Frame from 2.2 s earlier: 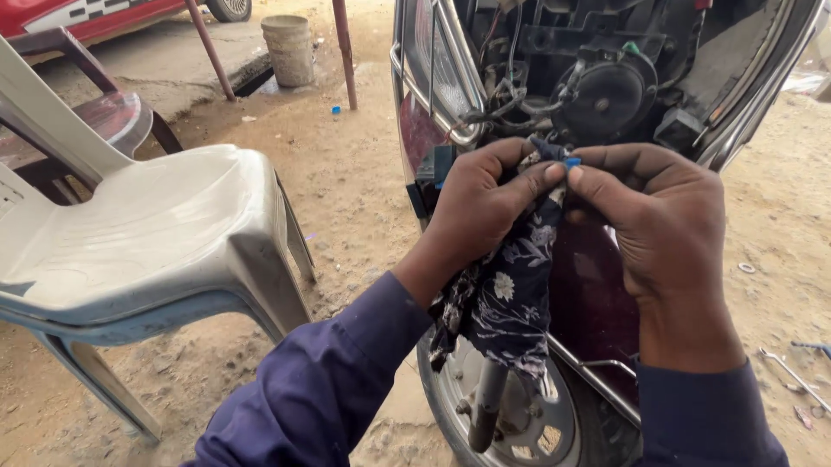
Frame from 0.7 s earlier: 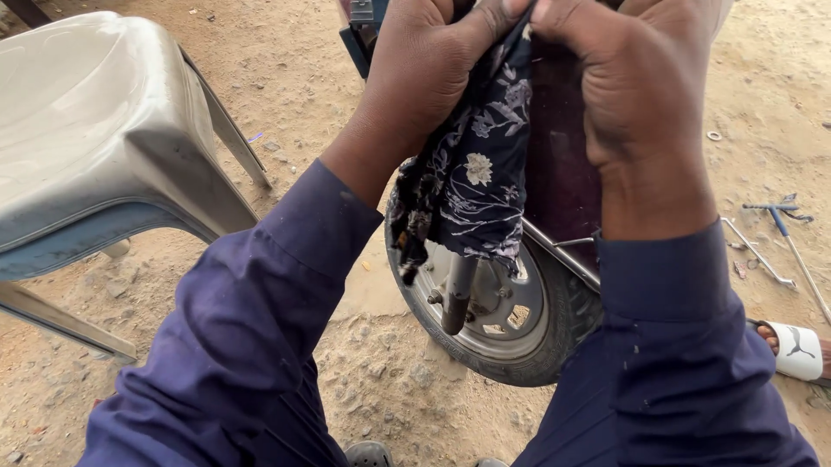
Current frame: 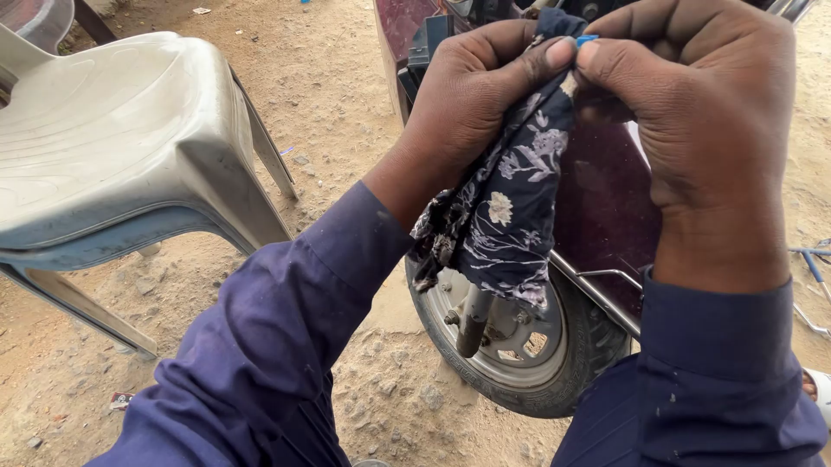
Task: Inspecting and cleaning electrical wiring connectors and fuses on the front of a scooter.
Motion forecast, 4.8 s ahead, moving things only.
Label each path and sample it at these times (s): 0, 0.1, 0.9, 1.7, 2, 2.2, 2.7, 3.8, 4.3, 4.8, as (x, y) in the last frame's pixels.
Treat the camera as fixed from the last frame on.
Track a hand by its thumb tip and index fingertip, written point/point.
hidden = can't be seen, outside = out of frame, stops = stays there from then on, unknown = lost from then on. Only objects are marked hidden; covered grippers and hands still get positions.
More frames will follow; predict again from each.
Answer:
dark floral cloth: (509, 188) (506, 187) (522, 165) (503, 172) (511, 189) (519, 184) (511, 168) (506, 181) (509, 183) (510, 187)
small blue blade fuse: (586, 40) (583, 39) (624, 16) (598, 40) (583, 45) (582, 49) (614, 38) (580, 56) stops
left hand: (559, 45)/(579, 50) (560, 48)/(576, 51) (553, 30)/(569, 36) (532, 19)/(554, 28) (566, 48)/(573, 54) (548, 30)/(558, 49) (528, 3)/(564, 36) (564, 59)/(570, 58) (564, 56)/(573, 56) (563, 63)/(571, 59)
right hand: (593, 41)/(600, 33) (587, 44)/(594, 37) (640, 30)/(634, 26) (618, 34)/(619, 18) (590, 51)/(594, 35) (595, 52)/(600, 35) (628, 39)/(632, 19) (595, 64)/(594, 40) stops

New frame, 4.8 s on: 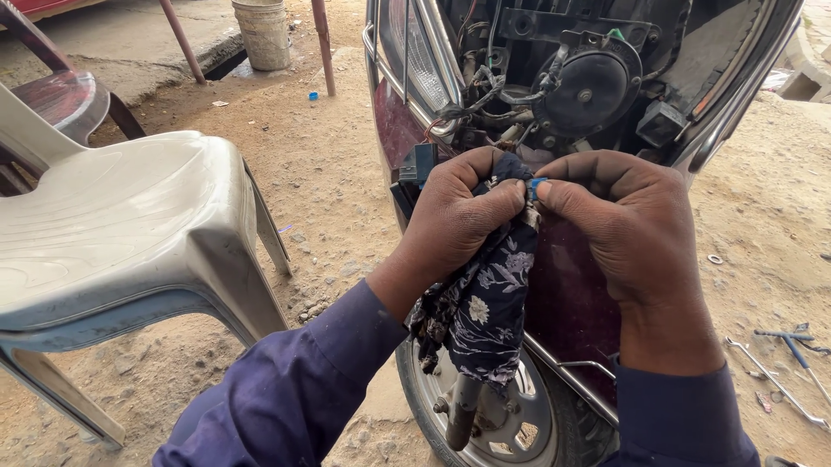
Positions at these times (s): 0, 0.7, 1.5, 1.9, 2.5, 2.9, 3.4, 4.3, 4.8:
small blue blade fuse: (535, 187) (545, 176) (550, 164) (540, 177) (538, 181) (540, 176) (575, 161) (561, 168) (537, 178)
left hand: (522, 189)/(529, 184) (509, 165)/(525, 175) (526, 178)/(532, 174) (526, 186)/(531, 179) (523, 188)/(530, 181) (530, 185)/(529, 183) (518, 162)/(531, 159) (518, 173)/(531, 160) (528, 185)/(526, 179)
right hand: (544, 191)/(543, 175) (554, 181)/(550, 167) (561, 166)/(562, 152) (551, 179)/(550, 161) (548, 182)/(542, 168) (548, 178)/(546, 167) (599, 161)/(595, 146) (573, 167)/(577, 148) (541, 189)/(543, 165)

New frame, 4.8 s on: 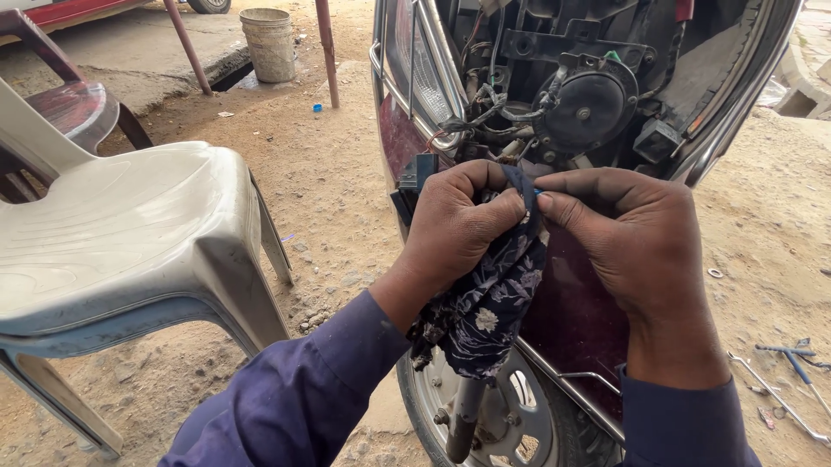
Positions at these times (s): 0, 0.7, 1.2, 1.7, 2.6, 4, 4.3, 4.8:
small blue blade fuse: (538, 193) (598, 173) (562, 180) (540, 188) (542, 187) (550, 181) (546, 178) (542, 183)
left hand: (529, 199)/(526, 194) (519, 195)/(517, 191) (522, 190)/(533, 181) (530, 205)/(530, 202) (519, 194)/(527, 188) (501, 181)/(517, 182) (508, 181)/(526, 182) (521, 187)/(532, 183)
right hand: (541, 203)/(543, 181) (614, 165)/(615, 158) (578, 172)/(581, 161) (548, 196)/(547, 181) (551, 188)/(555, 175) (561, 183)/(562, 167) (562, 181)/(562, 170) (559, 186)/(557, 174)

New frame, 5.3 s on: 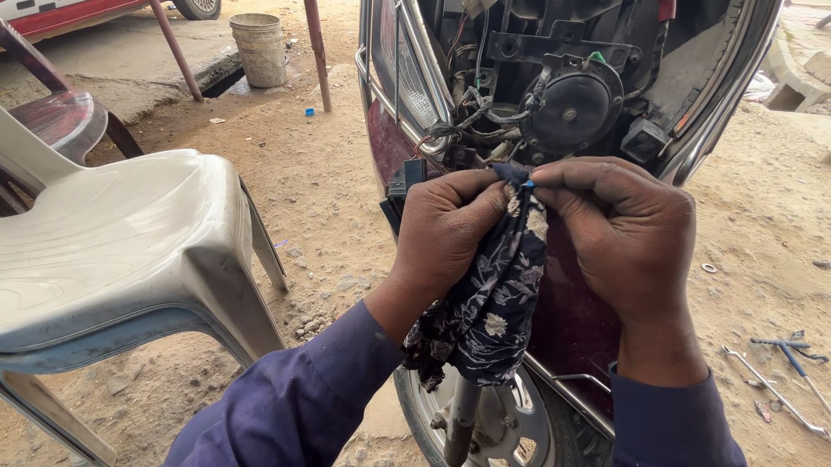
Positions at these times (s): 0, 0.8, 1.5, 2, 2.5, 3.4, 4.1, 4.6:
small blue blade fuse: (528, 184) (545, 177) (549, 182) (544, 191) (546, 192) (538, 180) (522, 186) (545, 178)
left hand: (508, 189)/(519, 185) (509, 191)/(523, 187) (514, 194)/(525, 179) (525, 206)/(531, 188) (523, 208)/(529, 186) (502, 185)/(514, 172) stops
right hand: (547, 186)/(545, 173) (557, 180)/(560, 162) (567, 175)/(569, 163) (554, 184)/(555, 177) (560, 185)/(559, 180) (551, 199)/(554, 163) (530, 203)/(532, 170) (544, 193)/(548, 169)

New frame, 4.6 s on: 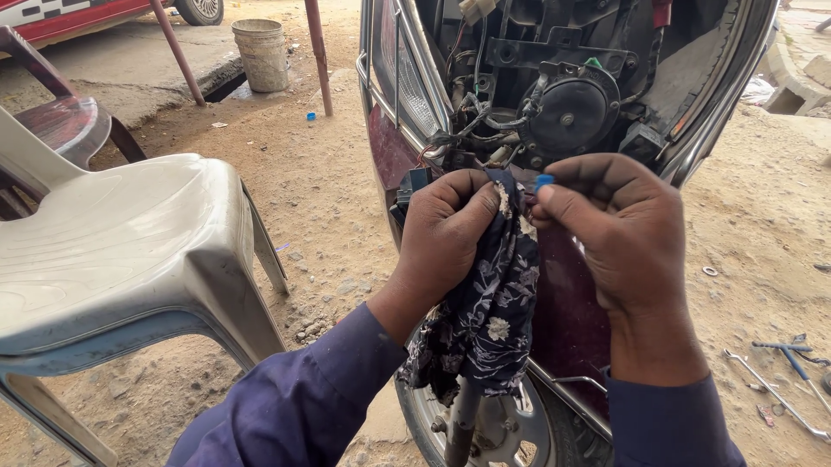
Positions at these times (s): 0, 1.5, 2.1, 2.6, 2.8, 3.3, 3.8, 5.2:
dark floral cloth: (484, 292) (481, 283) (480, 309) (486, 297) (486, 304) (485, 295) (484, 299) (478, 286)
small blue blade fuse: (543, 183) (530, 187) (515, 202) (519, 185) (523, 193) (529, 188) (530, 185) (563, 171)
left hand: (497, 189)/(508, 198) (487, 181)/(504, 175) (497, 193)/(509, 198) (498, 186)/(513, 184) (502, 192)/(514, 194) (498, 190)/(513, 187) (495, 188)/(510, 183) (477, 173)/(501, 167)
right hand: (542, 198)/(546, 174) (536, 198)/(542, 186) (528, 210)/(527, 188) (532, 199)/(534, 170) (529, 207)/(531, 168) (534, 203)/(534, 170) (533, 200)/(537, 170) (561, 189)/(565, 159)

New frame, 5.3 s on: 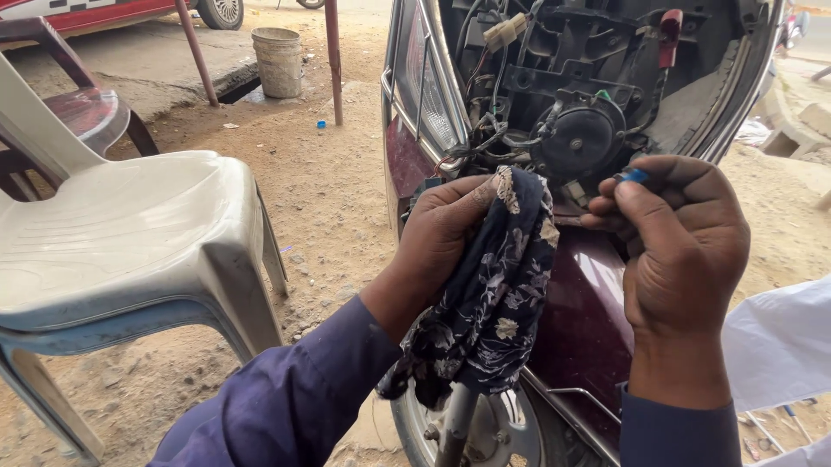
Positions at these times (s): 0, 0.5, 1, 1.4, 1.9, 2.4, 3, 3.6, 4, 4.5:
dark floral cloth: (491, 292) (497, 280) (511, 290) (496, 298) (566, 289) (578, 277) (491, 294) (500, 326) (490, 332) (557, 312)
small blue blade fuse: (634, 176) (738, 160) (806, 167) hidden hidden hidden (602, 254) hidden hidden hidden
left hand: (492, 182)/(519, 186) (495, 175)/(534, 184) (517, 212)/(538, 182) (515, 206)/(525, 193) (522, 219)/(515, 192) (489, 169)/(526, 192) (519, 166)/(539, 185) (531, 215)/(549, 215) (537, 290)/(549, 225) (507, 284)/(561, 243)
right hand: (625, 188)/(634, 166) (757, 192)/(724, 187) (811, 199)/(759, 169) (538, 284)/(533, 273) (708, 190)/(709, 186) (699, 213)/(705, 204) (552, 254)/(562, 225) (534, 296)/(561, 280) (567, 279)/(567, 288) (694, 196)/(660, 215)

